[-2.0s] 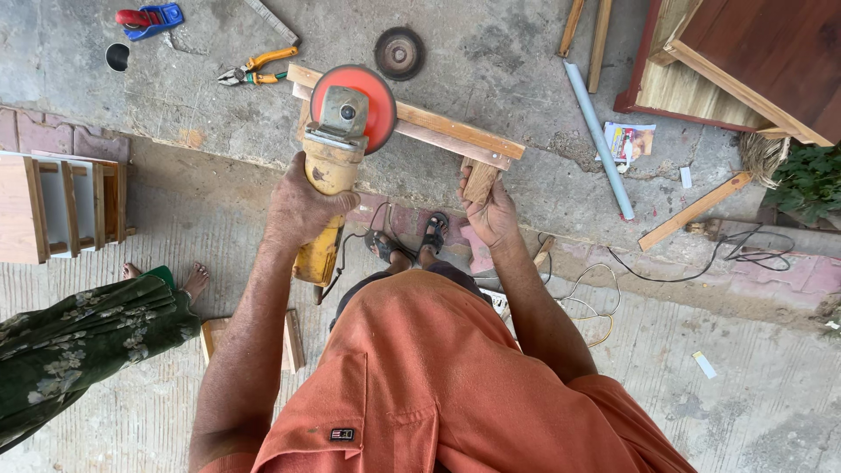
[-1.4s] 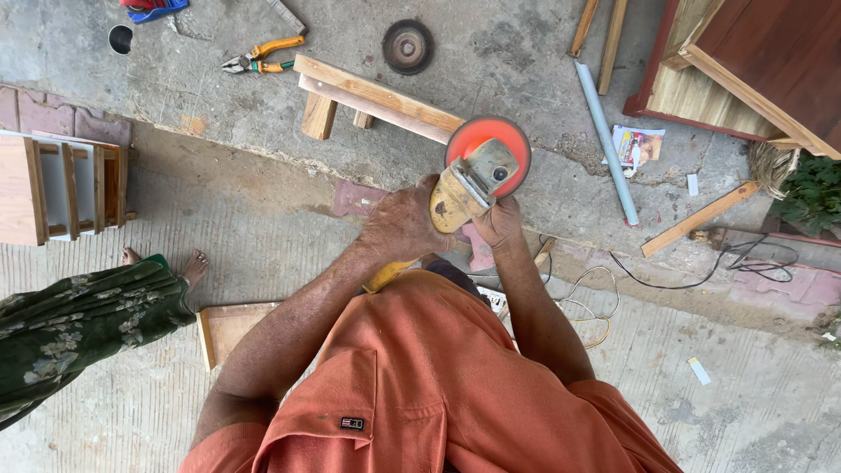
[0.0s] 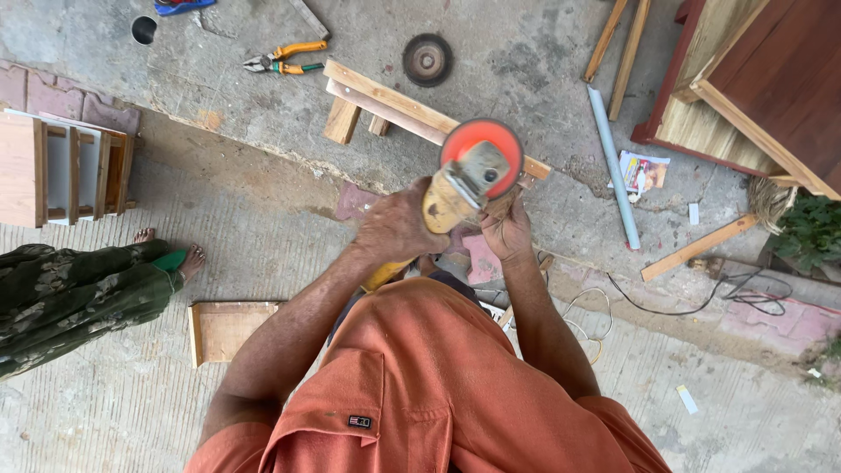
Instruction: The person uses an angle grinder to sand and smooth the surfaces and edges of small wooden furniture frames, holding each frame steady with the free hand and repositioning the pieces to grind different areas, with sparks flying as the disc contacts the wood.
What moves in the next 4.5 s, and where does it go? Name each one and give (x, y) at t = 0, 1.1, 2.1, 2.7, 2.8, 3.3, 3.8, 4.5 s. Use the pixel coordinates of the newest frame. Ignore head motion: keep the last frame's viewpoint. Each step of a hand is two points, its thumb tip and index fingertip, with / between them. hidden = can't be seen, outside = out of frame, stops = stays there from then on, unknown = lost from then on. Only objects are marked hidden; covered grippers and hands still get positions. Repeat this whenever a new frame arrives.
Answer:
yellow angle grinder with red disc: (447, 204) (260, 204) (283, 168) (314, 141) (318, 139) (349, 153) (318, 136) (336, 147)
small wooden stool with dull brown top: (431, 126) (485, 101) (439, 127) (442, 124) stops
left hand: (444, 242)/(429, 185) (289, 222)/(262, 200) (309, 191)/(279, 161) (334, 172)/(310, 135) (338, 174)/(312, 135) (363, 187)/(333, 142) (341, 168)/(313, 130) (356, 179)/(331, 141)
right hand: (521, 189)/(501, 174) (388, 79)/(403, 57) (491, 235)/(489, 228) (515, 187)/(496, 174) stops

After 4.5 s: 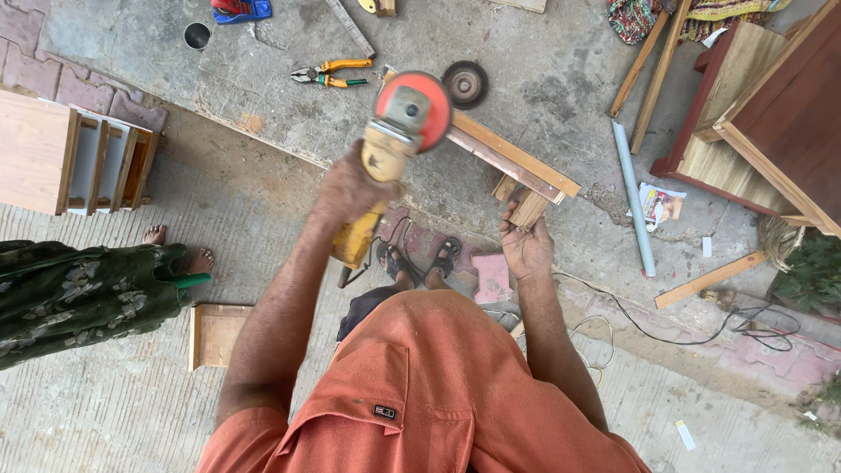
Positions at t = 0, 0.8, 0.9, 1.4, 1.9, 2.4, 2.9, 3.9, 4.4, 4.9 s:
yellow angle grinder with red disc: (382, 160) (453, 204) (468, 211) (495, 213) (474, 203) (463, 188) (358, 150) (495, 218) (344, 148) (360, 163)
small wooden stool with dull brown top: (481, 145) (457, 138) (465, 141) (465, 139) (465, 140) (460, 133) (471, 142) (466, 141) (472, 143) (474, 150)
left hand: (399, 192)/(377, 154) (455, 243)/(442, 189) (469, 251)/(458, 196) (484, 249)/(482, 197) (472, 240)/(462, 192) (460, 228)/(450, 180) (380, 178)/(356, 147) (487, 256)/(482, 201) (365, 177)/(342, 143) (380, 195)/(360, 159)

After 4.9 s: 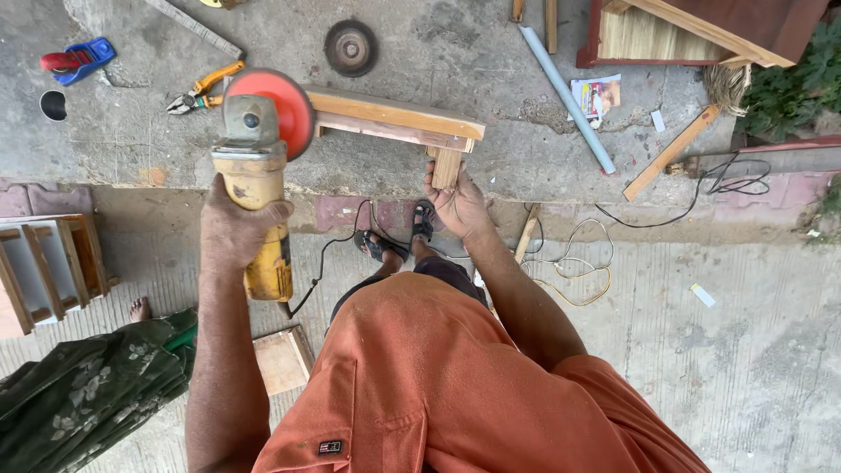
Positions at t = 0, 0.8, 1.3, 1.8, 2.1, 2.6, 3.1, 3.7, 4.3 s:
yellow angle grinder with red disc: (254, 181) (331, 194) (207, 244) (199, 268) (201, 274) (209, 255) (273, 207) (295, 194) (330, 191)
small wooden stool with dull brown top: (368, 118) (381, 114) (368, 109) (393, 93) (411, 77) (401, 117) (400, 119) (408, 117) (406, 114)
left hand: (288, 206)/(254, 176) (351, 222)/(319, 185) (239, 251)/(207, 231) (231, 276)/(202, 257) (233, 282)/(206, 264) (242, 263)/(211, 242) (302, 228)/(262, 200) (325, 221)/(284, 191) (351, 220)/(310, 183)
right hand: (465, 159)/(437, 153) (466, 154)/(438, 147) (474, 98)/(434, 101) (472, 53)/(459, 53) (411, 47)/(410, 47) (407, 109)/(392, 107) (532, 176)/(528, 162) (508, 152)/(494, 139) (511, 150)/(497, 136)

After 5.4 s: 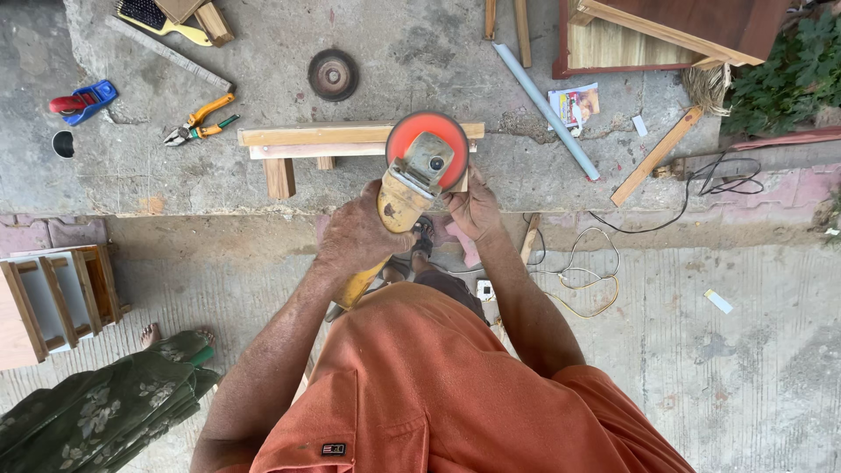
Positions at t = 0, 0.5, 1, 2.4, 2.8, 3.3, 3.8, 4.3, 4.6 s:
yellow angle grinder with red disc: (401, 206) (409, 198) (215, 225) (205, 262) (249, 196) (257, 180) (314, 185) (380, 187) (342, 175)
small wooden stool with dull brown top: (363, 141) (368, 137) (384, 135) (385, 116) (394, 120) (386, 117) (384, 120) (363, 113) (375, 114)
left hand: (410, 242)/(384, 185) (413, 236)/(389, 179) (249, 237)/(215, 219) (238, 271)/(209, 251) (277, 215)/(242, 191) (289, 200)/(254, 176) (337, 214)/(303, 180) (389, 225)/(364, 176) (361, 207)/(330, 168)
right hand: (473, 168)/(459, 151) (478, 163)/(463, 150) (486, 159)/(461, 147) (345, 171)/(349, 151) (495, 191)/(479, 179) (478, 163)/(455, 157) (473, 162)/(452, 155) stops

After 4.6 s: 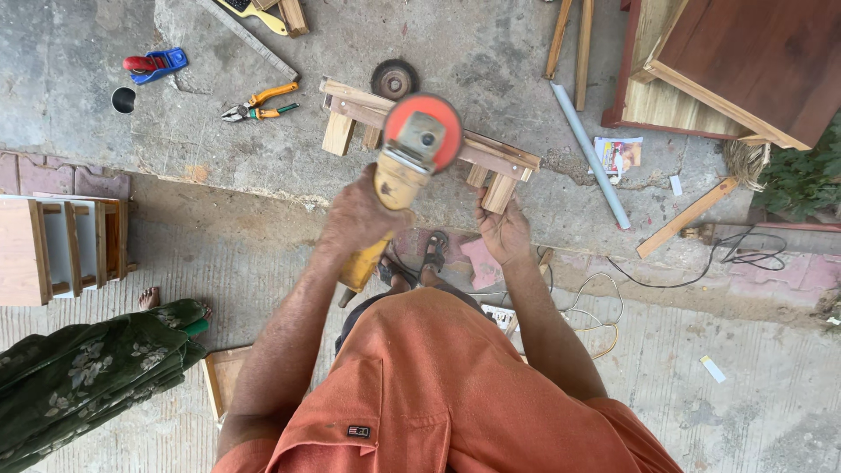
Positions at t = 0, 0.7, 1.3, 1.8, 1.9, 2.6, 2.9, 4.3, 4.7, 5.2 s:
yellow angle grinder with red disc: (397, 184) (386, 195) (472, 211) (384, 176) (370, 171) (465, 198) (372, 178) (247, 284) (254, 346) (260, 378)
small wooden stool with dull brown top: (431, 131) (422, 137) (416, 125) (418, 132) (432, 137) (417, 129) (438, 133) (401, 143) (318, 143) (142, 198)
left hand: (409, 217)/(385, 174) (400, 227)/(378, 185) (466, 249)/(454, 197) (402, 210)/(375, 170) (389, 205)/(362, 166) (461, 235)/(446, 183) (388, 208)/(361, 169) (270, 291)/(250, 280) (273, 345)/(257, 343) (274, 370)/(261, 374)
right hand: (512, 193)/(498, 180) (507, 194)/(486, 181) (499, 193)/(486, 179) (503, 194)/(484, 179) (503, 193)/(485, 179) (506, 193)/(490, 177) (512, 190)/(497, 174) (488, 131)/(471, 128) (343, 128)/(330, 113) (110, 185)/(100, 176)

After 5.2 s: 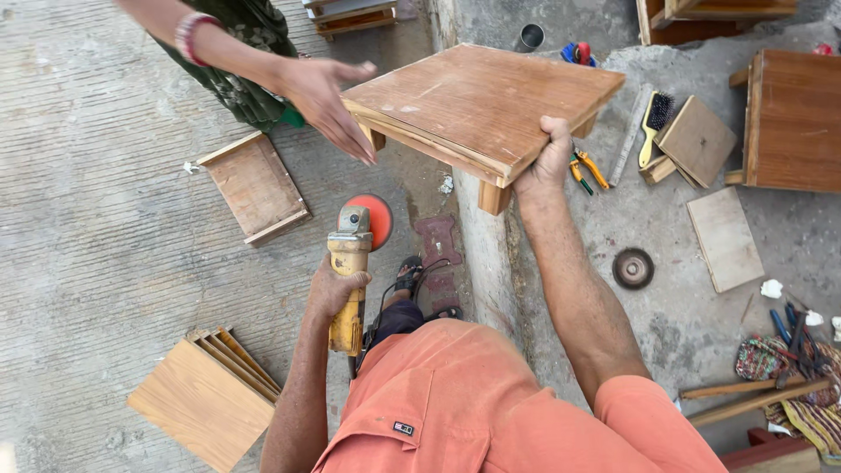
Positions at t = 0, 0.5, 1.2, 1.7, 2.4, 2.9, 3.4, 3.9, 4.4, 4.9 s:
yellow angle grinder with red disc: (350, 263) (340, 257) (411, 232) (441, 240) (470, 228) (473, 241) (454, 244) (429, 245) (444, 235) (470, 237)
small wooden stool with dull brown top: (484, 105) (374, 35) outside outside hidden hidden hidden hidden hidden hidden
small wooden stool with glossy orange-brown top: (796, 121) (796, 121) (796, 121) (839, 158) outside outside (726, 396) (748, 312) (833, 297) (713, 344)
left hand: (368, 277)/(349, 259) (357, 269)/(349, 253) (423, 251)/(411, 234) (458, 260)/(438, 238) (481, 250)/(471, 232) (478, 265)/(478, 241) (459, 270)/(459, 245) (437, 269)/(432, 244) (454, 262)/(447, 237) (476, 263)/(471, 232)
right hand: (546, 121)/(532, 96) outside (722, 206)/(723, 204) (795, 173)/(777, 175) (751, 292)/(760, 293) (719, 342)/(712, 344) (644, 358)/(649, 359) (720, 280)/(705, 269) (791, 288)/(774, 263) (670, 324)/(668, 310)

